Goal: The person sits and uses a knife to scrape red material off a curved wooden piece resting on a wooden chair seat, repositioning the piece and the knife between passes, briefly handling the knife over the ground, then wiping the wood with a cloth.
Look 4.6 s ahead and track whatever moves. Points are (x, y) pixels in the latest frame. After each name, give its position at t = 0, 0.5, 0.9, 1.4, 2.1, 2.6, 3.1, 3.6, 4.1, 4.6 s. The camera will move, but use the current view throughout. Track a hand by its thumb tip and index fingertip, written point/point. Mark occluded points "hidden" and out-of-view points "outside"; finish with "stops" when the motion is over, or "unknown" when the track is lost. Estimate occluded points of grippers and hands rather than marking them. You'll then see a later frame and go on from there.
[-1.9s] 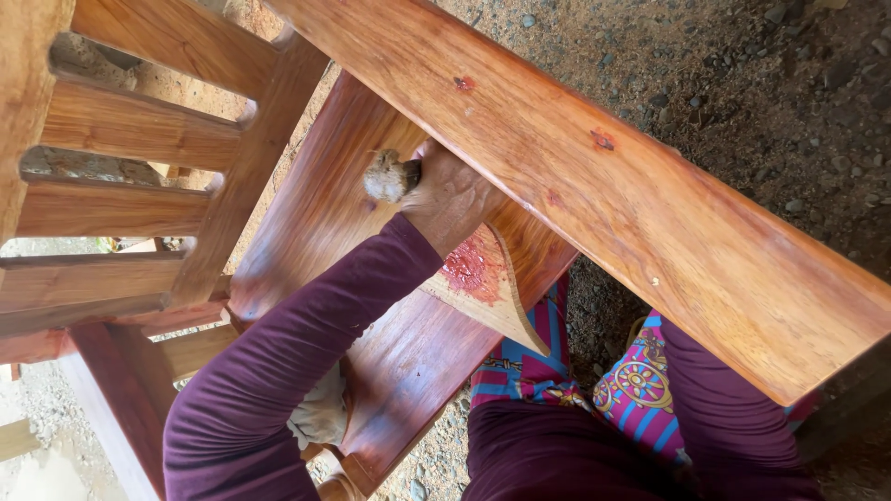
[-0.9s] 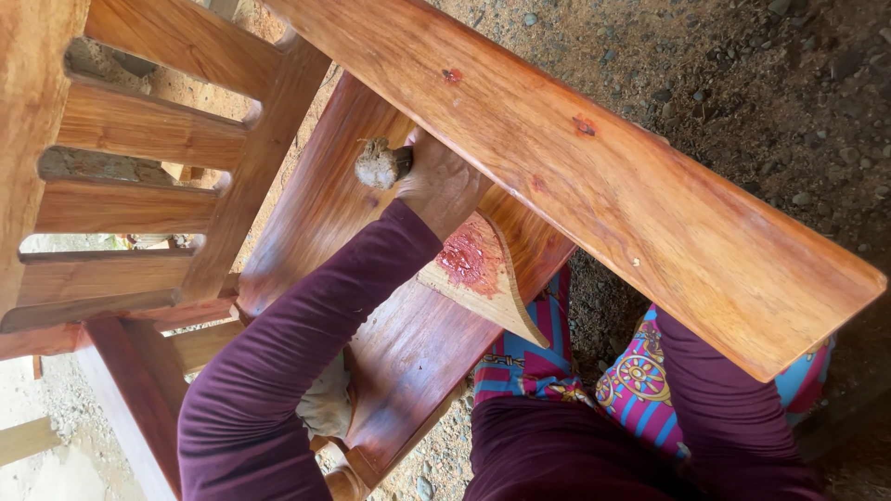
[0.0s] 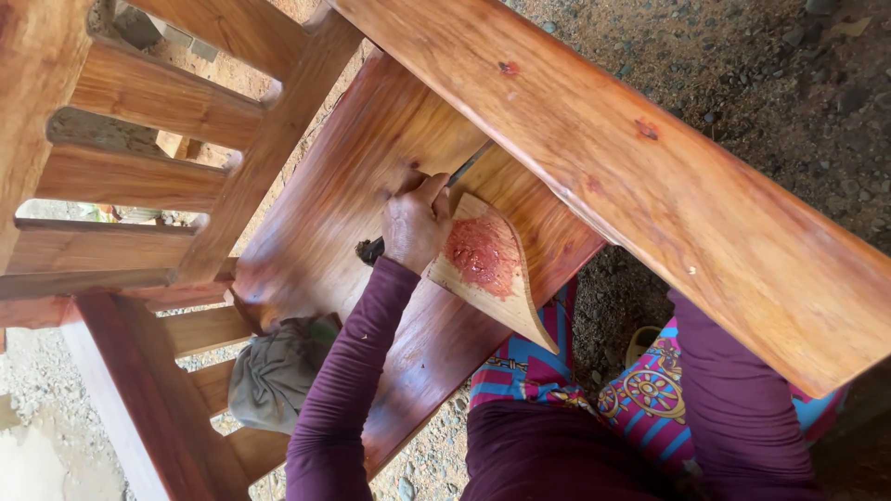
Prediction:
dark-handled chisel-like knife: (425, 200) (431, 209) (409, 224) (406, 227) (432, 226) (443, 243) (420, 220) (436, 238) (415, 217) (391, 251)
curved wooden piece with red paste: (490, 267) (490, 267) (490, 267) (490, 276) (524, 293) (535, 301) (534, 301) (533, 305) (533, 305) (529, 298)
left hand: (441, 192)/(444, 179) (444, 201)/(449, 186) (422, 215)/(422, 200) (421, 219)/(422, 206) (450, 220)/(447, 210) (457, 233)/(459, 225) (438, 219)/(440, 192) (456, 235)/(461, 211) (435, 221)/(438, 193) (418, 242)/(421, 227)
right hand: (771, 238)/(747, 191) (740, 239)/(715, 184) (690, 250)/(691, 232) (526, 334)/(538, 348) (561, 339)/(563, 345) (580, 344)/(582, 355) (581, 346)/(577, 351) (581, 349)/(580, 354) (583, 348)/(582, 356) (576, 339)/(568, 337)

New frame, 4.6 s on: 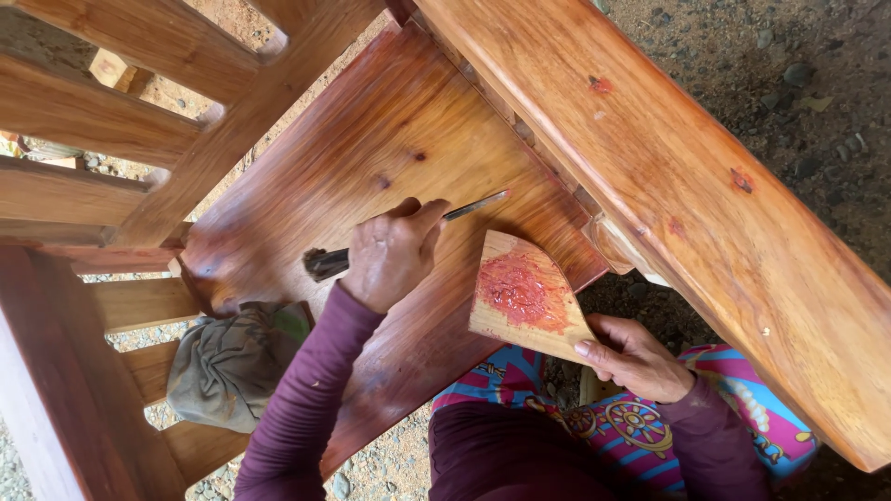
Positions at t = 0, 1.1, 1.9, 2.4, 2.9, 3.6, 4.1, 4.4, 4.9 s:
dark-handled chisel-like knife: (405, 230) (373, 241) (364, 212) (368, 220) (370, 236) (353, 217) (363, 223) (365, 226) (357, 239)
curved wooden piece with red paste: (528, 296) (500, 267) (479, 235) stops
left hand: (438, 224)/(443, 208) (431, 264)/(417, 269) (414, 231)/(404, 245) (420, 237)/(410, 249) (424, 252)/(413, 260) (412, 232)/(405, 243) (416, 244)/(404, 254) (418, 247)/(406, 253) (420, 254)/(406, 256)
right hand: (580, 345)/(567, 341) (517, 323)/(505, 333) (486, 296)/(481, 290) (483, 296)/(483, 293) (481, 293)/(476, 279) (481, 294)/(477, 287) (480, 295)/(475, 286) (482, 295)/(474, 273) (481, 296)/(472, 272)

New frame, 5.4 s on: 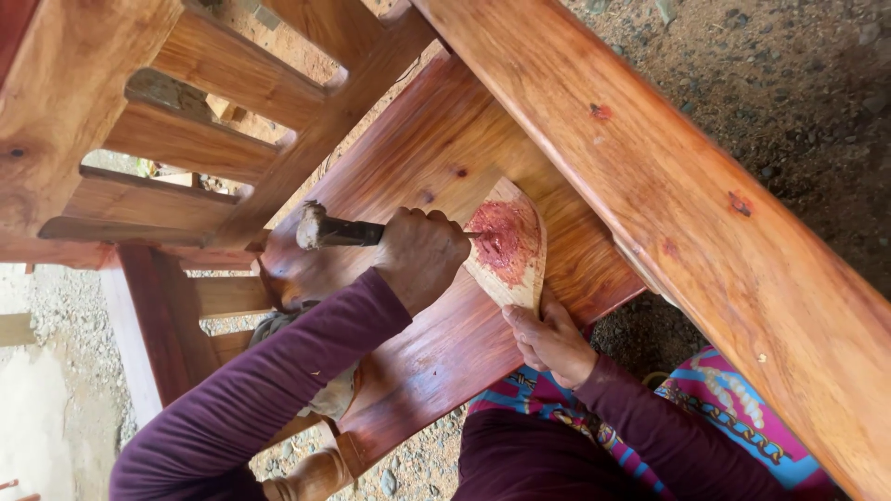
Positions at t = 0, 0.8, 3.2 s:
dark-handled chisel-like knife: (387, 234) (372, 263) (656, 413)
left hand: (445, 251)/(437, 254) (419, 255)/(424, 251) (617, 433)/(626, 434)
right hand: (510, 308)/(504, 288) (509, 316)/(505, 295) (619, 432)/(585, 403)

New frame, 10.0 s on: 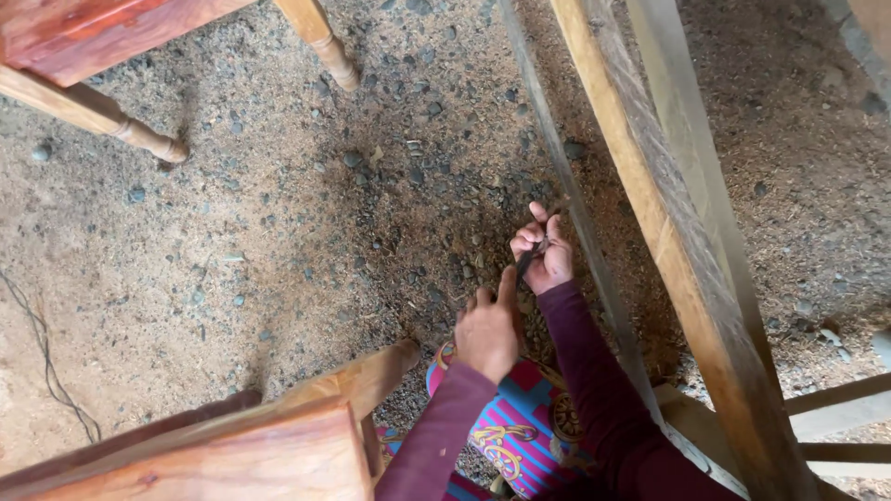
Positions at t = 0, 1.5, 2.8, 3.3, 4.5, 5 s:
dark-handled chisel-like knife: (521, 267) (536, 268) (541, 274) hidden outside outside
left hand: (515, 309)/(504, 267) (537, 287)/(528, 251) (539, 280)/(535, 253) (509, 318)/(506, 301) outside outside
right hand: (560, 215)/(536, 207) (551, 221)/(534, 230) (562, 234)/(557, 252) (528, 256)/(514, 278) (476, 462)/(433, 443) outside

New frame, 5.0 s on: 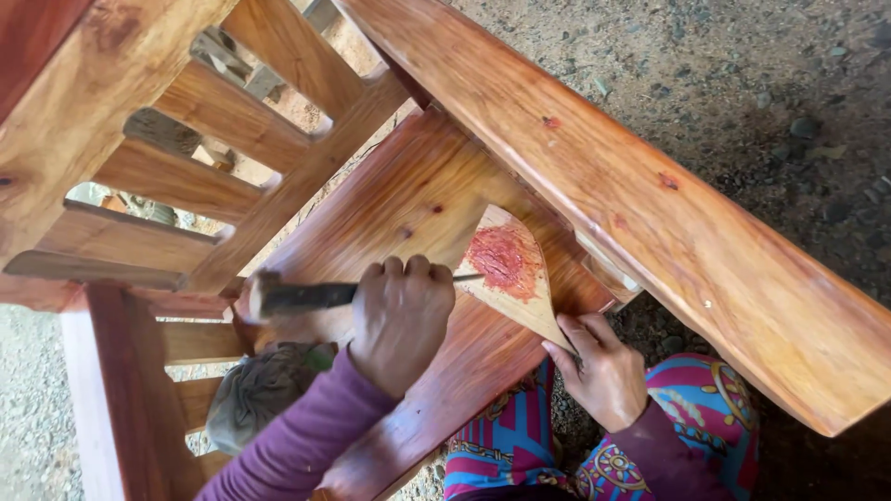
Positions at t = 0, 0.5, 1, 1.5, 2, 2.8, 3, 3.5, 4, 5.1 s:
dark-handled chisel-like knife: (365, 291) (384, 263) (401, 253) (414, 256) (398, 264) (425, 222) (437, 218) (452, 223) (447, 221) (435, 142)
curved wooden piece with red paste: (511, 271) (486, 281) (486, 284) (490, 279) (487, 278) (459, 292) (458, 292) (465, 295) (465, 293) (453, 288)
left hand: (431, 293)/(427, 292) (430, 277)/(422, 288) (446, 274)/(435, 285) (454, 283)/(446, 288) (450, 288)/(443, 295) (435, 224)/(461, 196) (450, 213)/(471, 194) (470, 217)/(485, 198) (465, 218)/(485, 197) (448, 187)/(487, 165)
right hand: (545, 346)/(566, 314) (494, 359)/(510, 341) (491, 357)/(508, 345) (494, 354)/(512, 348) (496, 352)/(510, 342) (517, 352)/(524, 328) (521, 349)/(527, 328) (533, 356)/(543, 335) (534, 356)/(541, 336) (523, 352)/(534, 335)

